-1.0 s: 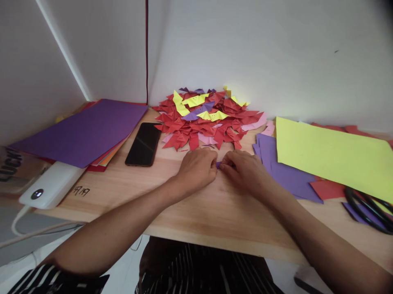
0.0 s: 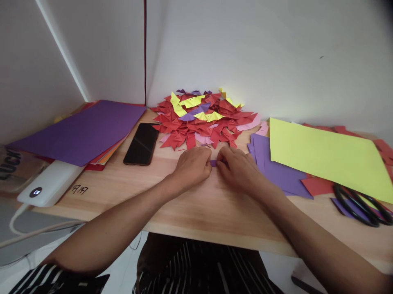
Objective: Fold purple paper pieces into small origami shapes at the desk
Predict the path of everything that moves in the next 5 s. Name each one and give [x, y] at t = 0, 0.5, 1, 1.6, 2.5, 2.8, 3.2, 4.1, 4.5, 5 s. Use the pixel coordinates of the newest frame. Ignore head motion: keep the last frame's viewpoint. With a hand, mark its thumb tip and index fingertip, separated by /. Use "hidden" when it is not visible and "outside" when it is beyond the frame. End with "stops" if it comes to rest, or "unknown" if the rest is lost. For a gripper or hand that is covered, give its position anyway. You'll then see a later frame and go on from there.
left hand: [206, 162]/[207, 165] [206, 163]/[206, 166] [200, 163]/[199, 166] [202, 163]/[199, 167] [203, 164]/[200, 167] [203, 163]/[199, 166] [203, 163]/[200, 167] [203, 164]/[199, 167] [202, 164]/[199, 167] [205, 158]/[201, 162]

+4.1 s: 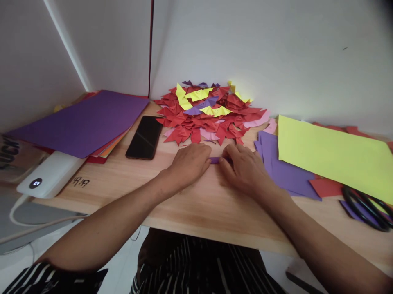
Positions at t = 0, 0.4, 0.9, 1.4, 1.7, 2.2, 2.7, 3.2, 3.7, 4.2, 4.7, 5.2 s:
small folded purple paper: [215, 160] [216, 160] [217, 158] [219, 166] [223, 154] [222, 162] [215, 148] [218, 141] [220, 144] [220, 145] [221, 146] [230, 147]
left hand: [209, 160]/[204, 163] [207, 161]/[204, 163] [211, 154]/[206, 158] [216, 165]/[217, 169] [220, 159]/[223, 159] [228, 163]/[225, 167] [218, 149]/[217, 150] [221, 154]/[224, 150] [220, 159]/[228, 156] [225, 161]/[228, 159] [223, 162]/[230, 151] [221, 163]/[225, 148]
right hand: [223, 159]/[226, 160] [228, 161]/[226, 160] [226, 159]/[227, 161] [227, 159]/[227, 162] [240, 142]/[241, 149] [228, 150]/[231, 155] [229, 162]/[216, 156] [228, 157]/[222, 159] [224, 153]/[226, 159] [224, 154]/[226, 160] [222, 154]/[225, 147] [224, 152]/[222, 152]

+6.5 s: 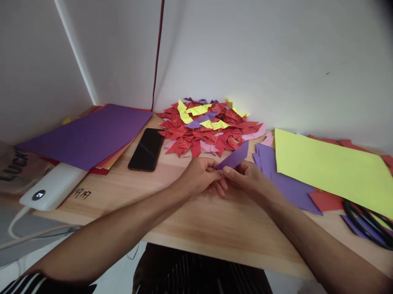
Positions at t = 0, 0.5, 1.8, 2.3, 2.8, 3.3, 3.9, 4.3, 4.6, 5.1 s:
small folded purple paper: [234, 158] [241, 166] [241, 166] [239, 160] [243, 163] [244, 165] [242, 165] [241, 168] [241, 167] [249, 163]
left hand: [228, 174]/[226, 177] [224, 176]/[222, 179] [226, 172]/[223, 179] [225, 165]/[220, 176] [223, 164]/[217, 177] [225, 166]/[219, 179] [226, 165]/[222, 173] [226, 165]/[221, 171] [228, 162]/[218, 170] [236, 160]/[228, 166]
right hand: [220, 168]/[222, 177] [224, 165]/[229, 183] [226, 161]/[234, 176] [216, 168]/[221, 186] [224, 164]/[234, 185] [231, 159]/[237, 177] [230, 159]/[233, 171] [229, 159]/[232, 173] [232, 159]/[236, 173] [241, 156]/[240, 168]

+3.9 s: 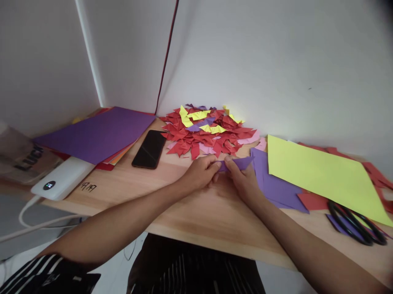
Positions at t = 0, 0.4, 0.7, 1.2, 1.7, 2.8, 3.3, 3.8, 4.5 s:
small folded purple paper: [237, 164] [236, 167] [236, 166] [243, 163] [238, 165] [229, 171] [230, 169] [231, 165] [229, 163]
left hand: [223, 164]/[219, 172] [222, 164]/[218, 170] [225, 162]/[215, 169] [232, 160]/[224, 165] [227, 160]/[217, 170] [227, 170]/[220, 176] [228, 164]/[216, 172] [227, 164]/[222, 161] [220, 166]/[222, 151]
right hand: [226, 159]/[229, 170] [225, 158]/[227, 172] [228, 158]/[231, 172] [236, 156]/[236, 167] [233, 160]/[234, 173] [227, 162]/[229, 170] [229, 160]/[236, 170] [235, 157]/[242, 167] [236, 155]/[242, 168]

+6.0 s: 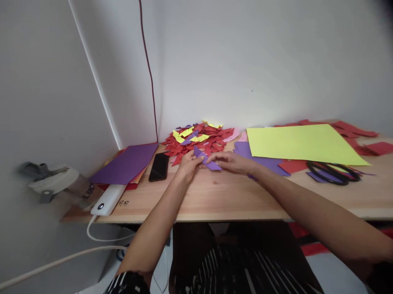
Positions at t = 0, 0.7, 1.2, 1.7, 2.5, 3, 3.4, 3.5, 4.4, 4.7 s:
small folded purple paper: [208, 160] [206, 157] [205, 155] [206, 157] [205, 157] [205, 156] [204, 158] [205, 158] [208, 150] [208, 149]
right hand: [216, 165]/[207, 164] [211, 159]/[216, 164] [212, 155]/[216, 156] [213, 160]/[216, 160] [211, 159]/[214, 156] [210, 158]/[214, 159] [211, 159]/[216, 163] [211, 160]/[215, 165] [212, 153]/[217, 160] [211, 153]/[217, 160]

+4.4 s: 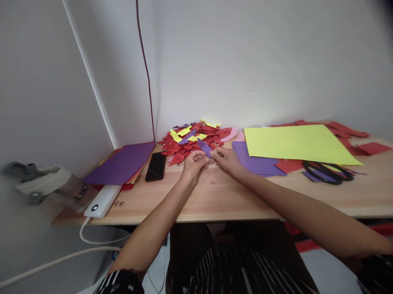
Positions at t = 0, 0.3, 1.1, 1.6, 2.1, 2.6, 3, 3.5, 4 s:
small folded purple paper: [206, 149] [205, 148] [205, 150] [204, 150] [204, 151] [204, 150] [203, 152] [205, 153] [208, 158]
left hand: [211, 159]/[204, 155] [211, 159]/[205, 155] [211, 159]/[209, 161] [211, 159]/[205, 161] [211, 159]/[206, 163] [211, 157]/[210, 163] [212, 159]/[212, 164] [214, 159]/[214, 166] [216, 163]/[216, 169]

